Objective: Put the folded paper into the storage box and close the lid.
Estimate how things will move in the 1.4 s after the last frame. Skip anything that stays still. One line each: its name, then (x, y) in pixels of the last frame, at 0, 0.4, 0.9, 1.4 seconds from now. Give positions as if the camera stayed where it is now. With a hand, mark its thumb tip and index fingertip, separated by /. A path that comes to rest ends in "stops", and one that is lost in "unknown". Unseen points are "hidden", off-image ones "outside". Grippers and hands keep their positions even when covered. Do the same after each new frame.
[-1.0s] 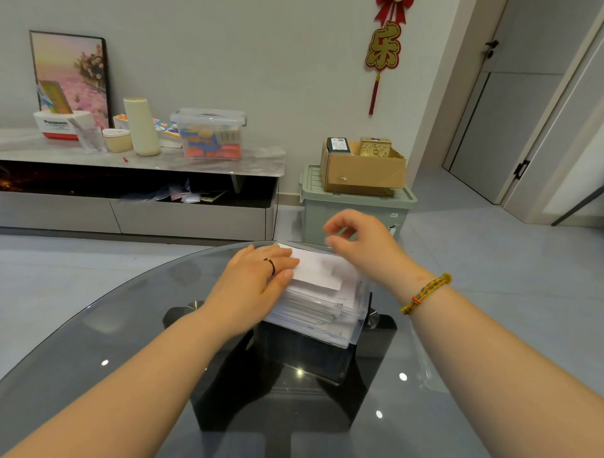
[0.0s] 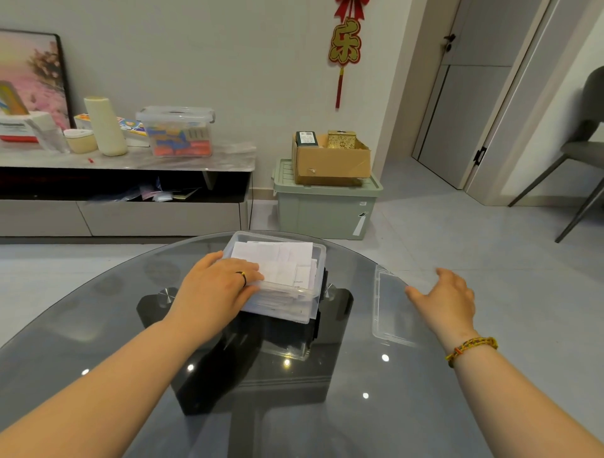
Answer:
clear plastic storage box with papers: (277, 280) (278, 290) (279, 290) (267, 291)
clear plastic lid: (400, 308) (401, 309) (349, 237) (264, 263)
left hand: (251, 313)/(255, 295) (278, 306)/(272, 289) (252, 273)/(260, 260) (214, 257)/(234, 246)
right hand: (407, 288)/(435, 273) (431, 308)/(439, 308) (374, 220)/(374, 215) (262, 291)/(260, 278)

